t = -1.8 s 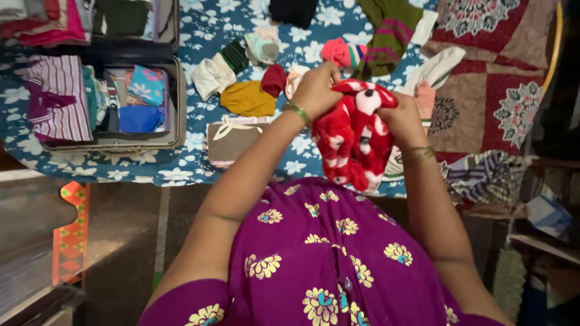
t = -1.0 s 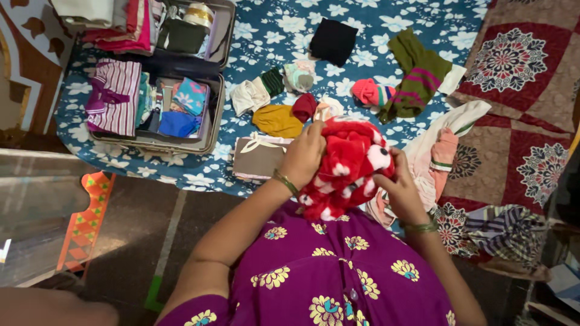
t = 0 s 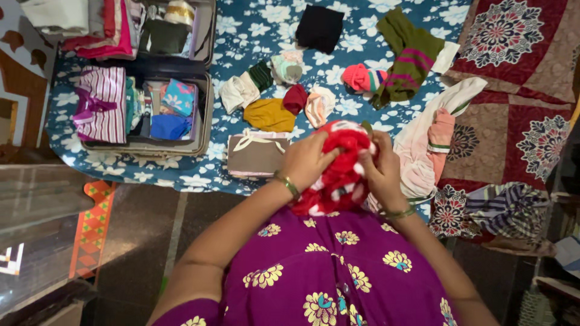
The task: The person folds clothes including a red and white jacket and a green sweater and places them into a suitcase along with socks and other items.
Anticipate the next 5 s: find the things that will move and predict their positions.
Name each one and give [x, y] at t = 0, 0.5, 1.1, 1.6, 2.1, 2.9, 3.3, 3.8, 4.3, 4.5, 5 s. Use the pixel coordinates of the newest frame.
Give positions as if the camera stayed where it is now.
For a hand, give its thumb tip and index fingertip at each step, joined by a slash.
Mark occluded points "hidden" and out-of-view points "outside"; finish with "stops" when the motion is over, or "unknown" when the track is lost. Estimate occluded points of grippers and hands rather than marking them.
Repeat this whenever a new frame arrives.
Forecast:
red and white fleece jacket: [339, 168] [333, 164] [326, 161] [331, 150] [335, 142] [343, 180] [337, 174] [346, 160] [339, 177] [337, 175] [342, 167]
left hand: [340, 152]/[324, 144] [341, 143]/[329, 136] [339, 160]/[322, 145] [340, 148]/[325, 133] [324, 126]/[314, 119] [337, 155]/[338, 141] [327, 132]/[323, 127] [322, 125]/[327, 114] [321, 143]/[319, 135] [320, 129]/[319, 121] [330, 112]/[328, 110]
right hand: [361, 149]/[367, 135] [338, 161]/[353, 122] [345, 140]/[345, 128] [360, 141]/[359, 125] [363, 125]/[358, 128] [366, 168]/[350, 162] [393, 209]/[366, 132] [382, 132]/[353, 117] [362, 152]/[337, 124] [353, 154]/[339, 131] [362, 136]/[341, 131]

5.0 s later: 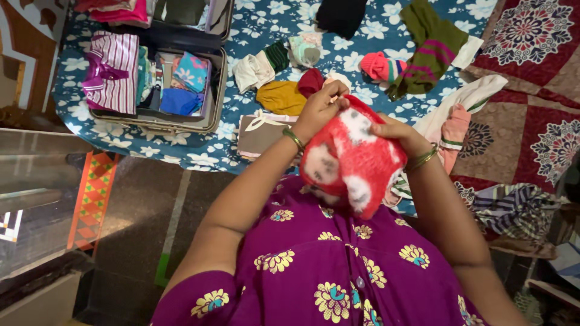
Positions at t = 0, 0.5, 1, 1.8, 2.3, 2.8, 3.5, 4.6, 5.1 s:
red and white fleece jacket: [353, 158] [348, 144] [355, 152] [335, 144] [328, 137] [329, 130] [341, 146] [401, 162] [420, 153]
left hand: [344, 101]/[343, 98] [332, 114]/[343, 113] [347, 122]/[363, 121] [308, 119]/[330, 120] [292, 113]/[319, 111] [288, 113]/[316, 110] [330, 139]/[327, 132] [395, 162]/[386, 142] [372, 127]/[366, 123]
right hand: [377, 127]/[355, 121] [396, 117]/[391, 125] [404, 107]/[396, 127] [384, 120]/[365, 115] [356, 130]/[358, 115] [357, 138]/[364, 106] [350, 158]/[360, 131] [411, 169]/[413, 159] [429, 157]/[449, 146]

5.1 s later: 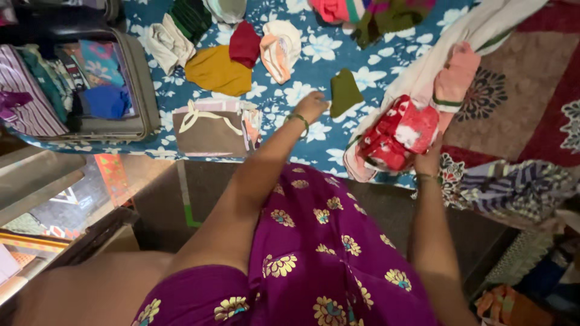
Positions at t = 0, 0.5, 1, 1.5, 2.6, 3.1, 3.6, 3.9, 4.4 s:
red and white fleece jacket: [400, 134] [390, 127] [405, 143] stops
green sweater with pink stripes: [391, 17] [391, 17] [394, 17] [316, 185] [254, 248] [232, 238] [190, 271] [148, 275] [157, 290]
left hand: [329, 105]/[325, 96] [356, 59]/[370, 47] [380, 106]/[389, 99] [281, 151]/[272, 130] [240, 206]/[255, 193] [201, 221]/[198, 204] [149, 244]/[153, 234] [110, 263]/[102, 254] [108, 289]/[98, 277]
right hand: [406, 145]/[441, 125] [407, 144]/[417, 130] [417, 115]/[407, 103] [333, 193]/[323, 153] [289, 242]/[285, 214] [304, 256]/[299, 239] [265, 266]/[255, 260] [225, 259]/[216, 251] [242, 262]/[239, 246]

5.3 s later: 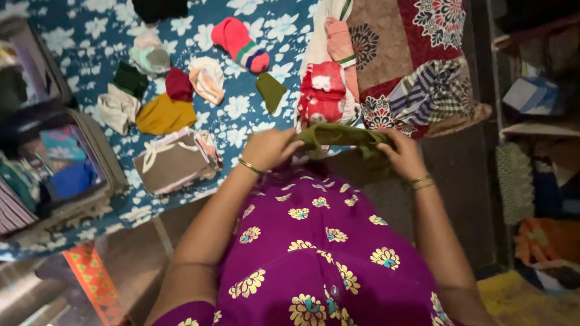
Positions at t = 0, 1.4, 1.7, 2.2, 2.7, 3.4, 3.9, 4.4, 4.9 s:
green sweater with pink stripes: [341, 139] [396, 63] [392, 67] [405, 57] [402, 65] [415, 65] stops
left hand: [301, 144]/[290, 140] [363, 111]/[365, 93] [355, 104]/[352, 88] [383, 81]/[391, 68] [385, 63]/[387, 54] [413, 76]/[413, 73] stops
right hand: [377, 146]/[378, 132] [416, 101]/[422, 86] [421, 97]/[426, 95] [436, 91]/[433, 82] [423, 66]/[444, 62] [426, 75]/[427, 72] [424, 74]/[423, 71] stops

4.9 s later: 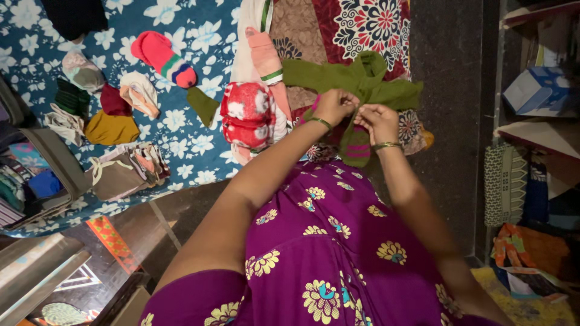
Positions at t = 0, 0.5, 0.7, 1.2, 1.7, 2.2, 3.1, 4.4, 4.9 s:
left hand: [354, 107]/[354, 102] [355, 101]/[347, 100] [352, 98]/[347, 97] [351, 97]/[348, 97] [354, 102]/[348, 107] [356, 100]/[352, 104] [353, 99]/[353, 101] [344, 93]/[351, 77] [335, 124]/[332, 103]
right hand: [364, 108]/[362, 108] [353, 109]/[357, 108] [351, 108]/[355, 108] [352, 107]/[358, 106] [357, 111]/[361, 108] [358, 108]/[363, 103] [362, 105]/[364, 102] [351, 105]/[360, 98] [354, 120]/[363, 110]

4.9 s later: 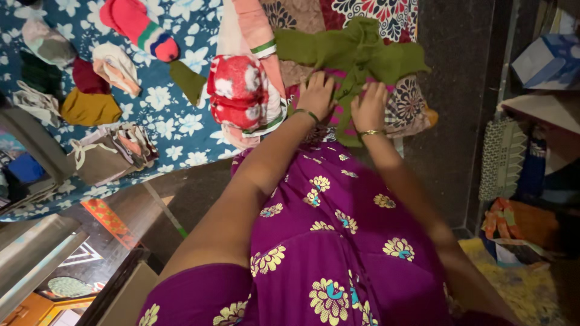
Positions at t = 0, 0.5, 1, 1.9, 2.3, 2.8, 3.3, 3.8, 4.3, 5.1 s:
green sweater with pink stripes: [352, 67] [349, 71] [352, 72] stops
left hand: [335, 104]/[332, 81] [340, 95]/[343, 86] [346, 98]/[345, 95] [351, 98]/[347, 95] [352, 103]/[349, 100] [350, 100]/[349, 98] [350, 100]/[351, 99] [352, 98]/[348, 98] [349, 95]/[344, 96] [350, 97]/[350, 94]
right hand: [356, 99]/[366, 88] [345, 102]/[365, 89] [356, 103]/[362, 100] [364, 105]/[368, 99] [357, 106]/[361, 101] [357, 109]/[359, 103] [362, 106]/[359, 102] [351, 106]/[357, 106] [350, 107]/[356, 104] [356, 106]/[359, 103]

